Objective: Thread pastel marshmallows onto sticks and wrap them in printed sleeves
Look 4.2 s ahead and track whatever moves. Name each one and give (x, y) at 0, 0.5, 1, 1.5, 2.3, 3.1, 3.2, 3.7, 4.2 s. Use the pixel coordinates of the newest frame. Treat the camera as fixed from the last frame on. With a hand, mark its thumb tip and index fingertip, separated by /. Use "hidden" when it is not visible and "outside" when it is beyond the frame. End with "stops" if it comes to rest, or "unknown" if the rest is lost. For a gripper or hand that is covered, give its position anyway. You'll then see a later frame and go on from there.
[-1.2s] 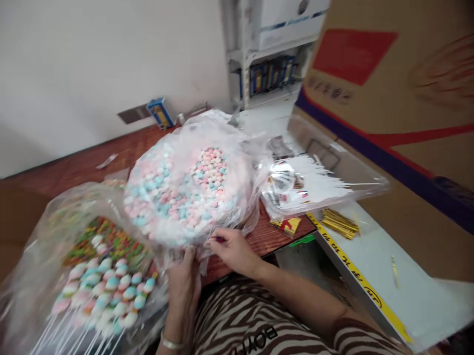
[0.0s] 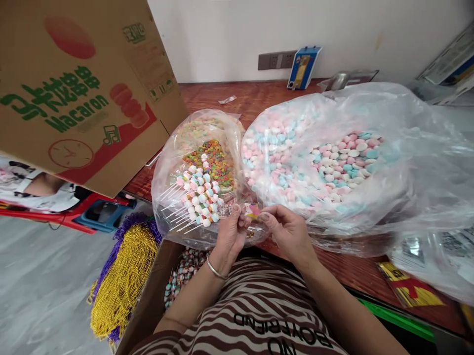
clear printed sleeve: (241, 210) (235, 211) (239, 211) (232, 217) (220, 211) (215, 211) (215, 212) (164, 229) (173, 223)
left hand: (241, 204)/(238, 212) (234, 203)/(232, 211) (245, 210)/(241, 206) (239, 211)/(237, 213) (222, 206)/(218, 211) (218, 202)/(219, 201) (217, 202)/(218, 200) (170, 219)/(164, 224) (172, 214)/(169, 220)
right hand: (261, 214)/(261, 220) (255, 218)/(254, 212) (255, 216)/(246, 216) (248, 216)/(242, 219) (230, 215)/(224, 213) (221, 218)/(217, 212) (221, 217)/(216, 214) (203, 210)/(199, 208) (222, 213)/(220, 207)

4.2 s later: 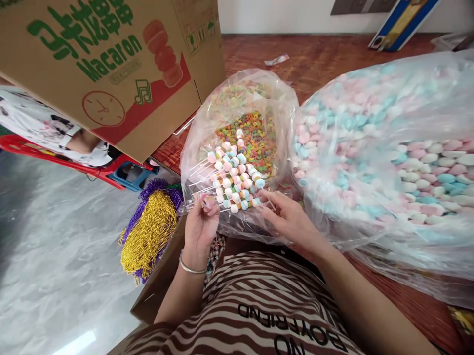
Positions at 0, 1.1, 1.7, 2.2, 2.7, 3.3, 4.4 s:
clear printed sleeve: (202, 203) (237, 204) (246, 205) (251, 203) (251, 200) (259, 197) (268, 195)
pastel marshmallow skewer: (249, 203) (281, 215) (280, 215) (279, 214) (273, 214) (272, 214) (280, 208)
left hand: (201, 194)/(199, 200) (244, 194)/(237, 198) (253, 197)/(243, 197) (264, 195)/(251, 196) (262, 189)/(258, 187) (277, 190)/(269, 193) (278, 185)/(286, 199)
right hand: (259, 204)/(255, 196) (323, 249)/(309, 236) (323, 242)/(315, 247) (314, 241)/(314, 245) (306, 238)/(302, 255) (301, 242)/(299, 242) (303, 231)/(296, 242)

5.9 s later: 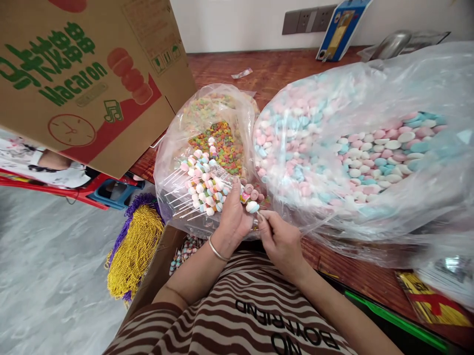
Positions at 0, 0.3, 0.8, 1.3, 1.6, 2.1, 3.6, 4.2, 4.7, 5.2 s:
clear printed sleeve: (233, 186) (232, 186) (231, 187) (239, 183) (238, 184) (242, 186) (242, 188) (244, 188) (248, 183) (249, 184)
pastel marshmallow skewer: (245, 198) (245, 197) (243, 197) (249, 195) (249, 197) (251, 196) (250, 196) (250, 196) (253, 195) (258, 196)
left hand: (236, 172)/(243, 184) (234, 175)/(244, 188) (234, 175)/(232, 175) (243, 176)/(250, 183) (240, 169)/(242, 173) (238, 168)/(244, 172) (237, 167)/(240, 168) (245, 169)/(245, 174) (258, 178)/(254, 181) (257, 178)/(256, 176)
right hand: (261, 219)/(255, 219) (263, 220)/(260, 216) (265, 218)/(260, 224) (269, 220)/(263, 221) (269, 221)/(264, 220) (269, 220)/(264, 218) (271, 217)/(263, 228) (271, 217)/(264, 212) (264, 221)/(253, 227) (272, 216)/(265, 223)

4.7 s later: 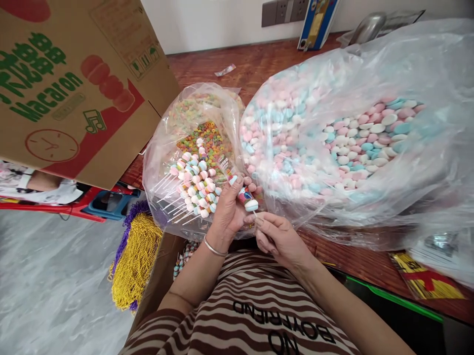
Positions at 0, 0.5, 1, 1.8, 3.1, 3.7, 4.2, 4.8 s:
clear printed sleeve: (236, 181) (237, 182) (239, 182) (237, 181) (237, 175) (238, 176) (241, 176) (251, 179)
pastel marshmallow skewer: (243, 193) (248, 193) (247, 191) (245, 192) (246, 186) (245, 184) (245, 181) (252, 181)
left hand: (245, 176)/(242, 179) (244, 176)/(244, 174) (250, 178)/(250, 183) (240, 167)/(244, 174) (238, 167)/(246, 169) (240, 164)/(246, 167) (242, 165)/(250, 170) (263, 180)/(265, 179)
right hand: (255, 219)/(246, 225) (263, 212)/(257, 220) (260, 214)/(260, 223) (261, 214)/(259, 227) (265, 208)/(261, 216) (262, 208)/(258, 212) (264, 210)/(261, 216) (263, 205)/(261, 210)

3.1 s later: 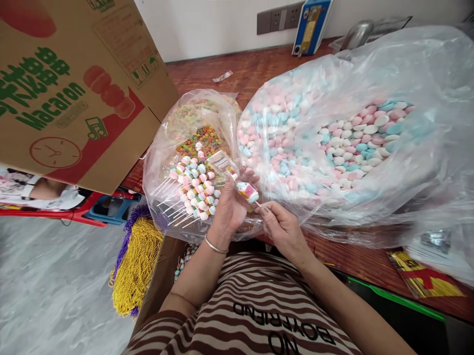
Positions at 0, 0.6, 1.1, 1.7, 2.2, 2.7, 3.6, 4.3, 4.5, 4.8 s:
clear printed sleeve: (233, 177) (235, 178) (238, 178) (247, 181) (240, 183) (237, 186) (291, 212) (305, 220) (320, 226) (317, 223)
pastel marshmallow skewer: (243, 188) (243, 186) (242, 183) (249, 183) (241, 185) (240, 190) (291, 214) (304, 222) (319, 228) (316, 225)
left hand: (234, 170)/(243, 172) (236, 167)/(243, 170) (238, 167)/(246, 172) (259, 182)/(261, 181) (256, 190)/(261, 189) (254, 208)/(256, 206) (307, 249)/(298, 249) (311, 241)/(304, 241) (322, 252)/(320, 250) (312, 244)/(309, 244)
right hand: (262, 209)/(258, 217) (259, 210)/(255, 213) (261, 211)/(259, 217) (260, 206)/(258, 211) (256, 205)/(253, 191) (258, 213)/(253, 215) (348, 256)/(340, 253) (321, 240)/(317, 246) (326, 234)/(321, 239) (328, 234)/(325, 233)

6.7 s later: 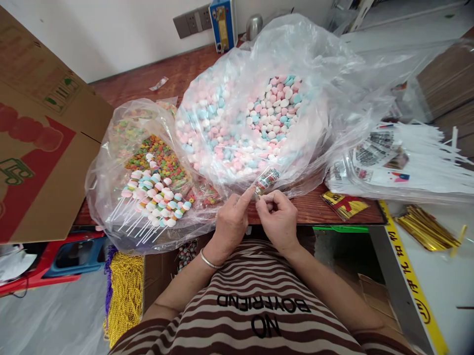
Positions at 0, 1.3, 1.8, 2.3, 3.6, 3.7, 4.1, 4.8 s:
clear printed sleeve: (266, 181) (264, 184) (258, 177) (258, 231) (146, 293) hidden hidden hidden
pastel marshmallow skewer: (264, 183) (262, 186) (257, 179) (258, 230) (146, 295) hidden hidden hidden
right hand: (259, 197)/(263, 210) (255, 200)/(260, 208) (249, 196)/(250, 201) (251, 205)/(257, 210) (177, 290)/(176, 297) (187, 284)/(191, 287) (288, 256)/(280, 257) (399, 173)/(398, 177)

